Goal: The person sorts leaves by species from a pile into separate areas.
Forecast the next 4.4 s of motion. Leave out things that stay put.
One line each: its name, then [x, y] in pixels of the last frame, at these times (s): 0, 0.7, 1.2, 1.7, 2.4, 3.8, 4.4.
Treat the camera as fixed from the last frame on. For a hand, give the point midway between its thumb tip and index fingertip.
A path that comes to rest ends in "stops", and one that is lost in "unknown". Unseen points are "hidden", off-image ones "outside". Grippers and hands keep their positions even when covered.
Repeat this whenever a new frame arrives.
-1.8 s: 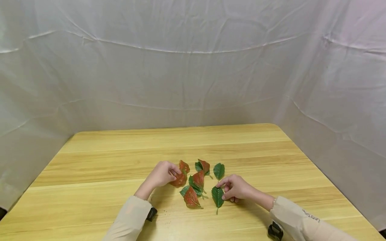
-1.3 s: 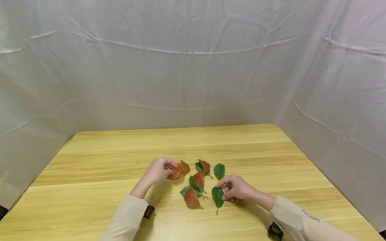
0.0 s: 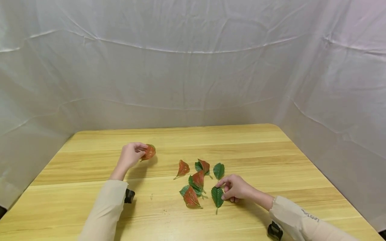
small red leaf: [148, 152] [137, 150] stops
left hand: [147, 150] [135, 147] [134, 149] [133, 148] [138, 143] [168, 157] [182, 170]

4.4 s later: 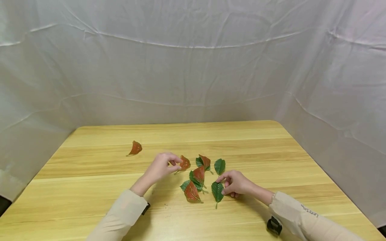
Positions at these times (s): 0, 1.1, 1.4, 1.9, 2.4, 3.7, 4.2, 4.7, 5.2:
small green leaf: [220, 166] [220, 166] [220, 166] [220, 166] [220, 166] [220, 166] [218, 158] [215, 148] [212, 146]
left hand: [182, 165] [195, 180] [196, 181] [195, 184] stops

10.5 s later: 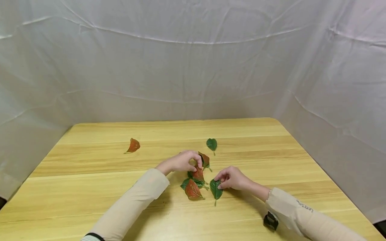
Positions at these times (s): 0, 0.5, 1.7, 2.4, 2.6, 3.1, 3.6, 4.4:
pointed red leaf: [198, 174] [199, 177] [196, 163] [184, 149] [178, 148] [170, 143] [157, 142] hidden
left hand: [199, 170] [197, 174] [195, 163] [184, 154] [181, 152] [168, 147] [156, 139] unknown

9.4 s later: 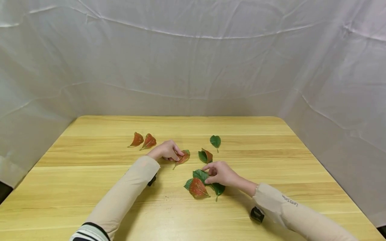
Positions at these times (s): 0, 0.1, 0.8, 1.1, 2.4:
right hand: [204, 177] [204, 177] [203, 170] [204, 166] unknown

